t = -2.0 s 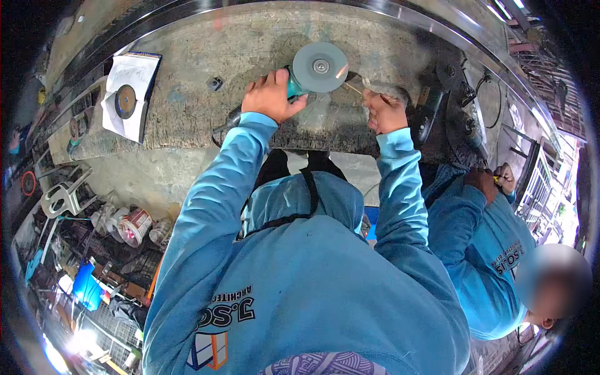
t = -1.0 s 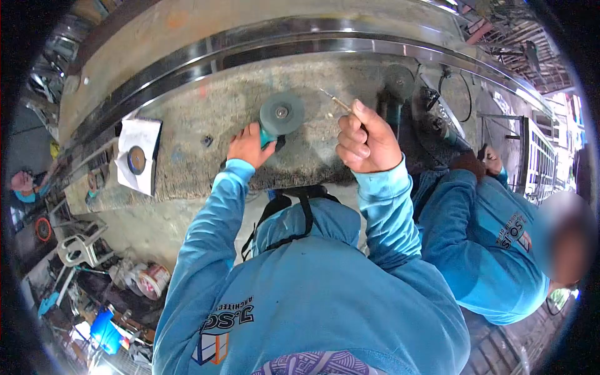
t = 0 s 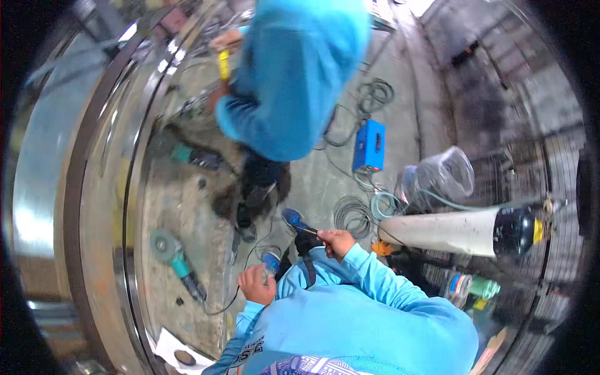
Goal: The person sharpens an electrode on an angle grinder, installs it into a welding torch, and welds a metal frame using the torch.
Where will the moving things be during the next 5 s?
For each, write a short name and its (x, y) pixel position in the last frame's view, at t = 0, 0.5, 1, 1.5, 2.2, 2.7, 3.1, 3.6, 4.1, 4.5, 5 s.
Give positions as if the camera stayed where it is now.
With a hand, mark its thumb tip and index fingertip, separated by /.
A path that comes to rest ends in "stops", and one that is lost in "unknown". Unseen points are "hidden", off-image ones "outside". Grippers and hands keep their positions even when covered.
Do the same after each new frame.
thin tungsten electrode: (311, 232) (405, 170) (417, 145) (412, 50) hidden hidden outside stops
black TIG welding torch: hidden (356, 3) (356, 3) (356, 3) (356, 3) (354, 4) outside stops
left hand: (270, 274)/(264, 264) (360, 189)/(356, 183) (348, 120)/(341, 119) (338, 67)/(331, 71) outside/(356, 4) (358, 3)/(352, 6) outside outside stops
right hand: (319, 231)/(321, 240) (407, 174)/(403, 177) (421, 143)/(418, 145) (413, 51)/(411, 53) (394, 14)/(392, 16) (387, 3)/(386, 4) outside stops

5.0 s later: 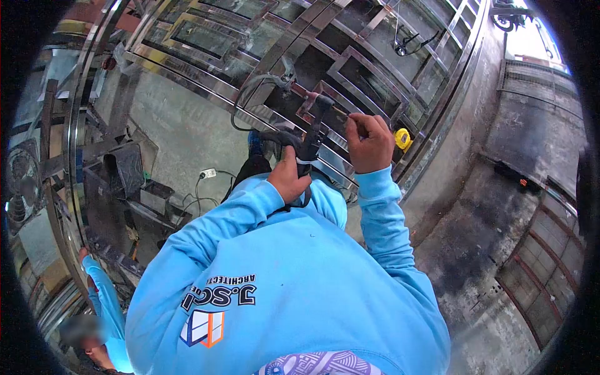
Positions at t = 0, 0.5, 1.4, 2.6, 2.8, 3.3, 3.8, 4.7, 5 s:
black TIG welding torch: (310, 142) (309, 140) (314, 143) (289, 151) (289, 156) (288, 158) (293, 171) (295, 172) (295, 176)
long black torch back cap: hidden hidden hidden (338, 128) (333, 131) (328, 134) (318, 144) stops
left hand: (307, 176)/(295, 153) (307, 174)/(289, 149) (307, 177)/(292, 155) (289, 181)/(273, 158) (288, 186)/(272, 162) (284, 188)/(271, 167) (284, 200)/(277, 176) stops
right hand: (350, 121)/(353, 118) (350, 115)/(351, 113) (338, 113)/(343, 108) (339, 132)/(337, 123) (334, 137)/(336, 127) (329, 141)/(332, 131) (318, 148)/(324, 142) (317, 153)/(325, 147) (317, 152)/(326, 151)

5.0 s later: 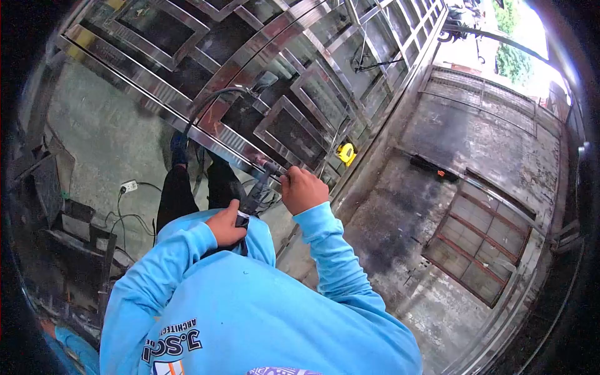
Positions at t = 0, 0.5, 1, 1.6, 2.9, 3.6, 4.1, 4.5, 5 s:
black TIG welding torch: (252, 201) (253, 199) (252, 200) (248, 200) (251, 199) (255, 200) (283, 204) (337, 237) (334, 308)
long black torch back cap: (285, 174) (282, 177) (282, 176) (280, 174) (285, 178) (288, 177) (335, 196) (374, 231) (344, 301)
left hand: (243, 231)/(234, 206) (244, 233)/(234, 210) (244, 230)/(235, 203) (240, 229)/(234, 209) (243, 227)/(238, 207) (246, 229)/(237, 206) (267, 240)/(254, 218) (249, 259)/(252, 231) (281, 254)/(280, 236)
right hand: (284, 179)/(293, 178) (283, 179)/(290, 175) (280, 181)/(288, 171) (277, 178)/(288, 174) (281, 178)/(294, 181) (289, 184)/(295, 181) (264, 217)/(300, 193) (332, 235)/(354, 231) (345, 304)/(346, 308)

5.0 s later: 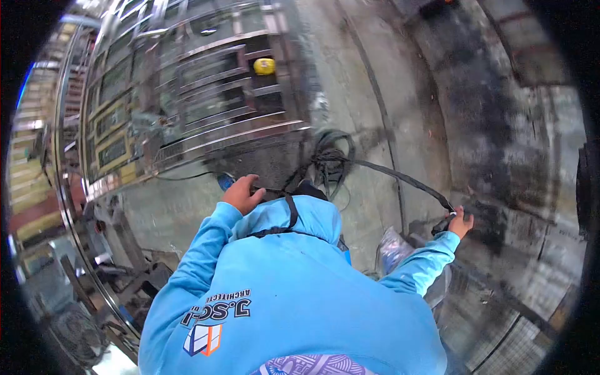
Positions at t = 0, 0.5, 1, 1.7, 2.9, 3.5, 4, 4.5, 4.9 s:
black TIG welding torch: (450, 221) (454, 251) (445, 218) (460, 33) hidden outside outside outside outside
long black torch back cap: (422, 198) (467, 252) (446, 202) (458, 31) hidden outside outside outside hidden
dark welding goggles with strap: (207, 25) (207, 25) (207, 25) (207, 25) (207, 25) (207, 25) (207, 25) (207, 25) (219, 5)
left hand: (263, 191)/(256, 177) (363, 201)/(361, 186) (390, 191)/(387, 176) (430, 67)/(428, 65) outside outside outside outside/(222, 5) outside/(214, 4)
right hand: (460, 207)/(469, 211) (446, 250)/(455, 254) (430, 219)/(441, 210) (449, 56)/(450, 37) unknown

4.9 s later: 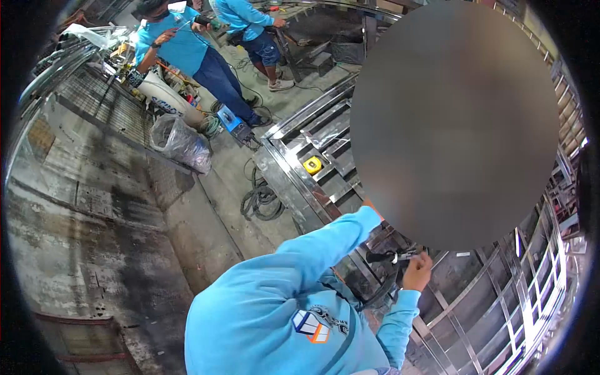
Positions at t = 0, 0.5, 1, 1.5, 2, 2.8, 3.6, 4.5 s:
black TIG welding torch: (398, 255) (398, 255) (398, 255) (398, 255) (398, 255) (398, 255) (402, 255) outside
long black torch back cap: hidden hidden hidden (424, 248) (424, 248) (424, 248) (419, 230) outside
dark welding goggles with strap: (386, 191) (362, 195) (391, 271) hidden hidden hidden hidden hidden
left hand: (393, 188)/(390, 186) (346, 188)/(348, 185) (279, 272)/(324, 266) (154, 334)/(177, 348) (185, 315)/(217, 322) (128, 297)/(149, 298) (350, 246)/(352, 248) (379, 357)/(386, 363)
right hand: (412, 255)/(422, 251) (400, 224)/(397, 217) (476, 365)/(470, 353) outside outside outside (387, 256)/(417, 257) outside

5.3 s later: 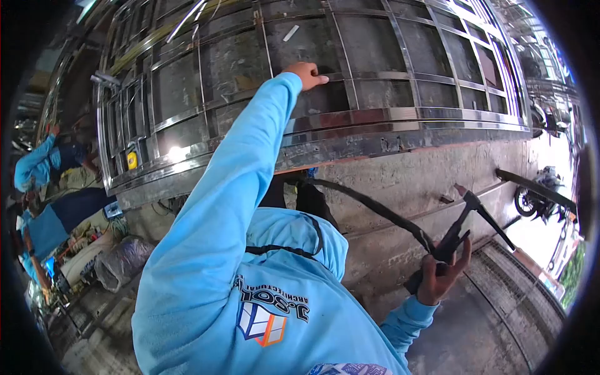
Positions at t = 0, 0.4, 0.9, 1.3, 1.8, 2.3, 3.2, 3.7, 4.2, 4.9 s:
black TIG welding torch: (446, 247) (432, 246) (417, 231) (414, 232) (405, 210) (403, 205) (391, 229) (383, 229) stops
long black torch back cap: (497, 228) (487, 227) (473, 205) (468, 206) (458, 179) (457, 175) (445, 211) (436, 211) stops
left hand: (327, 79)/(314, 77) (329, 82)/(313, 79) (332, 88)/(339, 76) (327, 88)/(342, 73) (276, 108)/(272, 85) (281, 103)/(275, 85) (292, 86)/(287, 81) (294, 87)/(289, 83) (294, 86)/(291, 80) (274, 84)/(273, 79)
right hand: (432, 257)/(468, 238) (418, 254)/(455, 238) (402, 243)/(441, 222) (399, 243)/(438, 222) (391, 225)/(426, 200) (388, 220)/(422, 194) (379, 239)/(414, 222) (368, 240)/(402, 222) (362, 236)/(398, 220) (365, 241)/(399, 223)

